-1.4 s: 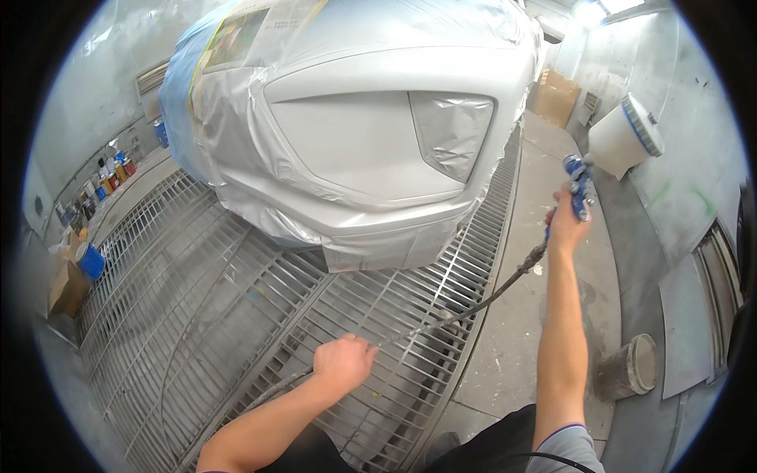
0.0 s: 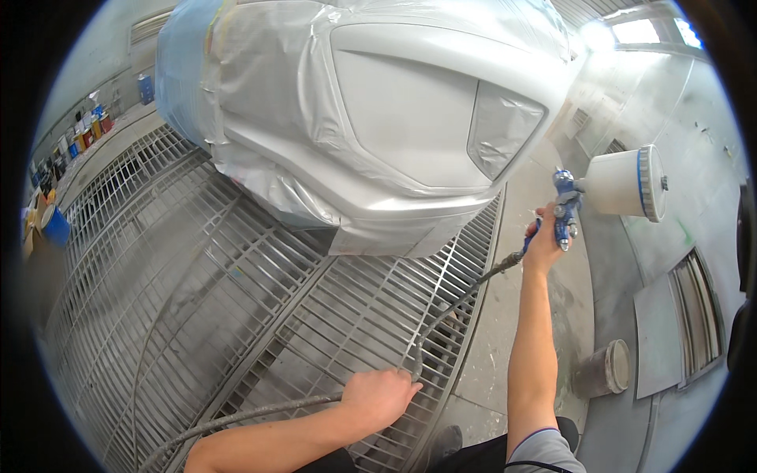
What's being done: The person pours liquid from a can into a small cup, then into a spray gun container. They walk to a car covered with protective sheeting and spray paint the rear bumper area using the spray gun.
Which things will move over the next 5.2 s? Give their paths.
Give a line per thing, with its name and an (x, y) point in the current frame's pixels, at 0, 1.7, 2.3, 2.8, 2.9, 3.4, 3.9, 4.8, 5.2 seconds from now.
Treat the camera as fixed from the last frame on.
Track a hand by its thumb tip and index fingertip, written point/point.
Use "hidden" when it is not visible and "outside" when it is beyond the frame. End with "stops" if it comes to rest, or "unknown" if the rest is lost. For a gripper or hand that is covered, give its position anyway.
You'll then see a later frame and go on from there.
blue spray gun with white cup: (569, 196) (537, 207) (475, 197) (551, 219) (518, 216) (468, 211) (525, 237) (548, 234) (439, 239)
gray air hose: (419, 355) (424, 386) (424, 390) (432, 386) (430, 389) (427, 391) (424, 386) (431, 380) (429, 405)
left hand: (418, 388)/(395, 389) (414, 401)/(387, 403) (417, 403)/(388, 406) (423, 400)/(396, 399) (422, 401)/(393, 402) (418, 400)/(390, 402) (415, 397)/(388, 399) (423, 396)/(395, 397) (419, 405)/(392, 405)
right hand: (550, 205)/(543, 209) (524, 220)/(519, 232) (461, 219)/(459, 229) (535, 230)/(530, 242) (506, 231)/(502, 243) (455, 233)/(451, 242) (510, 247)/(505, 256) (530, 242)/(526, 252) (432, 263)/(435, 258)

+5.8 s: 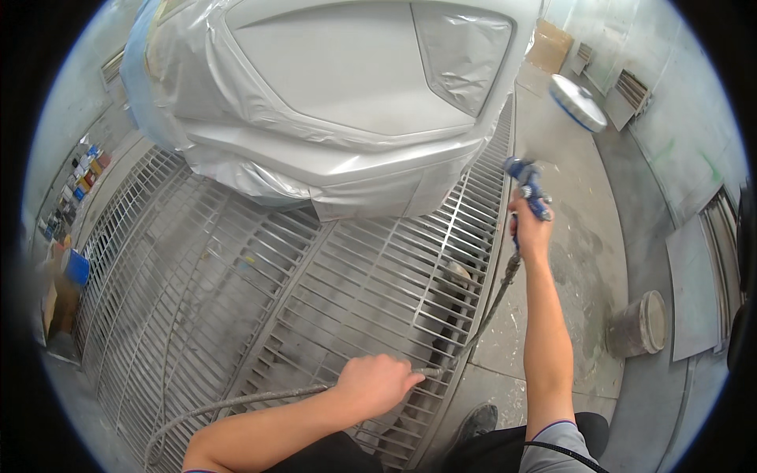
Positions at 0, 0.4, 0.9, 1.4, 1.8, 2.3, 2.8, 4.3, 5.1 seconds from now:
blue spray gun with white cup: (528, 180) (454, 225) (396, 241) (516, 202) (544, 207) (421, 248) (417, 209) (506, 220) (668, 52)
gray air hose: (433, 372) (410, 344) (374, 344) (432, 339) (374, 315) (377, 414) (367, 413) (323, 362) (391, 266)
left hand: (422, 379)/(395, 379) (419, 369)/(392, 373) (411, 375)/(383, 380) (427, 356)/(403, 358) (351, 327)/(337, 320) (355, 419)/(343, 415) (351, 421)/(343, 419) (267, 402)/(261, 401) (316, 330)/(307, 326)
right hand: (516, 194)/(513, 208) (444, 242)/(445, 247) (389, 258)/(390, 260) (507, 215)/(503, 224) (531, 214)/(521, 217) (407, 268)/(404, 266) (402, 234)/(406, 241) (486, 220)/(483, 225) (659, 62)/(647, 54)

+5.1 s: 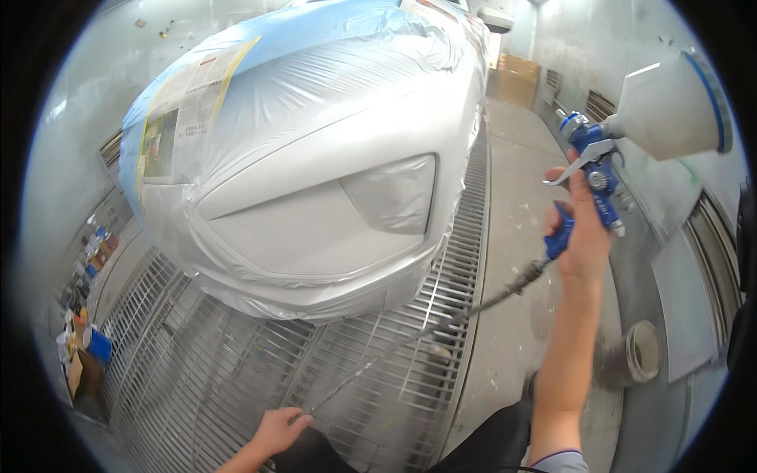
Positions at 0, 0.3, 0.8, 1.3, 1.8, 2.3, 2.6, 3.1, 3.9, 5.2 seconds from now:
blue spray gun with white cup: (594, 144) (592, 99) (568, 47) (546, 22) (536, 23) (544, 27) (537, 60) (543, 60) (543, 124) (529, 173)
gray air hose: (361, 371) (451, 348) (545, 287) (562, 303) (581, 279) (552, 276) (552, 297) (557, 296) (547, 317) (535, 335)
left hand: (309, 420)/(304, 416) (383, 405)/(373, 400) (536, 341)/(521, 339) (560, 352)/(551, 353) (568, 367)/(557, 368) (550, 329)/(540, 327) (549, 333)/(539, 335) (553, 344)/(543, 344) (543, 348)/(534, 349) (532, 357)/(523, 361)
right hand: (577, 171)/(569, 153) (592, 118)/(579, 112) (575, 63)/(566, 66) (547, 38)/(550, 45) (550, 40)/(536, 48) (543, 39)/(543, 45) (543, 78)/(540, 80) (547, 73)/(538, 74) (553, 142)/(545, 148) (539, 193)/(535, 200)

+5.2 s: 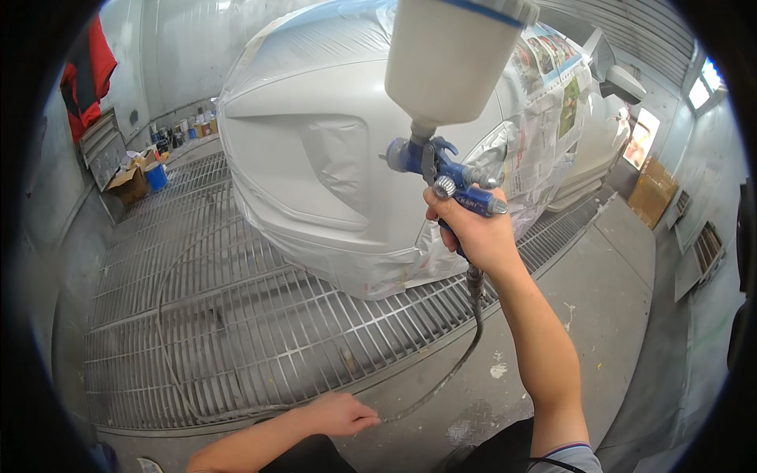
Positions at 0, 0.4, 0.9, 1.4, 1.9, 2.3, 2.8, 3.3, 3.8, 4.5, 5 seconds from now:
blue spray gun with white cup: (431, 158) (550, 171) (508, 193) (470, 204) (510, 234) (432, 253) (505, 254) (431, 269) (456, 282) (475, 287) (397, 304)
gray air hose: (408, 412) (420, 405) (410, 409) (402, 411) (403, 406) (393, 405) (394, 397) (379, 403) (374, 400) (371, 391) (378, 389)
right hand: (435, 192)/(441, 209) (538, 184)/(536, 196) (499, 215)/(500, 232) (459, 232)/(459, 245) (499, 251)/(497, 264) (426, 273)/(429, 277) (488, 268)/(486, 280) (425, 288)/(428, 290) (444, 300)/(445, 300) (456, 301)/(454, 309) (390, 317)/(392, 317)

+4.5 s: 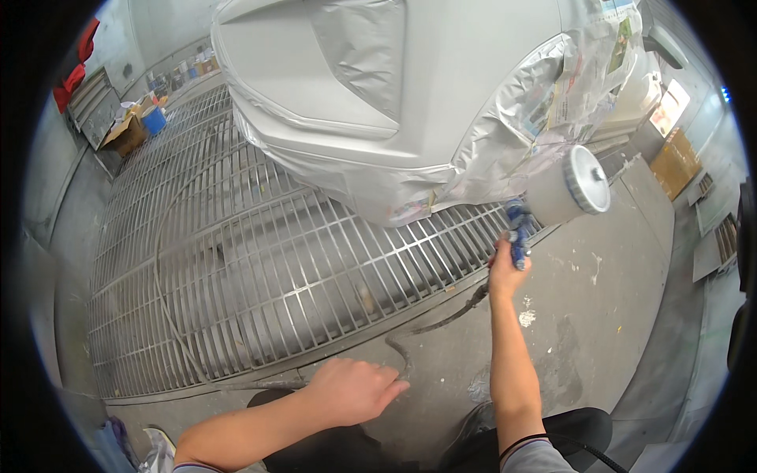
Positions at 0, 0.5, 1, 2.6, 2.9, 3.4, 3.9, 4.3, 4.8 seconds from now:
blue spray gun with white cup: (519, 219) (427, 233) (556, 218) hidden (665, 71) outside (633, 131) (497, 166) (551, 207)
gray air hose: (396, 346) (405, 344) (398, 326) (355, 341) (365, 376) (335, 406) (300, 406) (308, 423) (393, 354)
left hand: (400, 389)/(376, 389) (405, 387)/(378, 389) (392, 364)/(372, 360) (268, 386)/(269, 388) (265, 393)/(265, 395) (275, 414)/(269, 410) (271, 410)/(270, 406) (289, 428)/(283, 422) (306, 403)/(293, 396)
right hand: (497, 234)/(492, 243) (419, 249)/(420, 249) (543, 225)/(534, 226) unknown

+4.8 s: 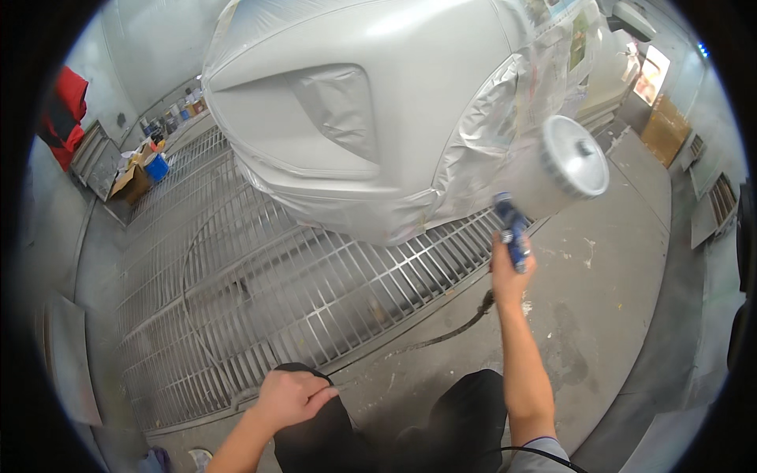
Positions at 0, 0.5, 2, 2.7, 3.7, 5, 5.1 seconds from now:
blue spray gun with white cup: (512, 218) (521, 231) (332, 230) (203, 170) (165, 120) (148, 81) (169, 59)
gray air hose: (396, 351) (378, 347) (213, 357) (214, 343) (196, 332) (154, 348) (148, 363)
left hand: (335, 395)/(324, 392) (343, 380)/(320, 382) (203, 356)/(196, 351) (203, 347)/(199, 347) (181, 332)/(177, 330) (133, 348)/(133, 345) (125, 354)/(127, 352)
right hand: (492, 237)/(496, 236) (503, 244)/(505, 250) (321, 244)/(325, 256) (199, 191)/(209, 185) (165, 141)/(174, 148) (146, 96)/(157, 101) (163, 76)/(173, 82)

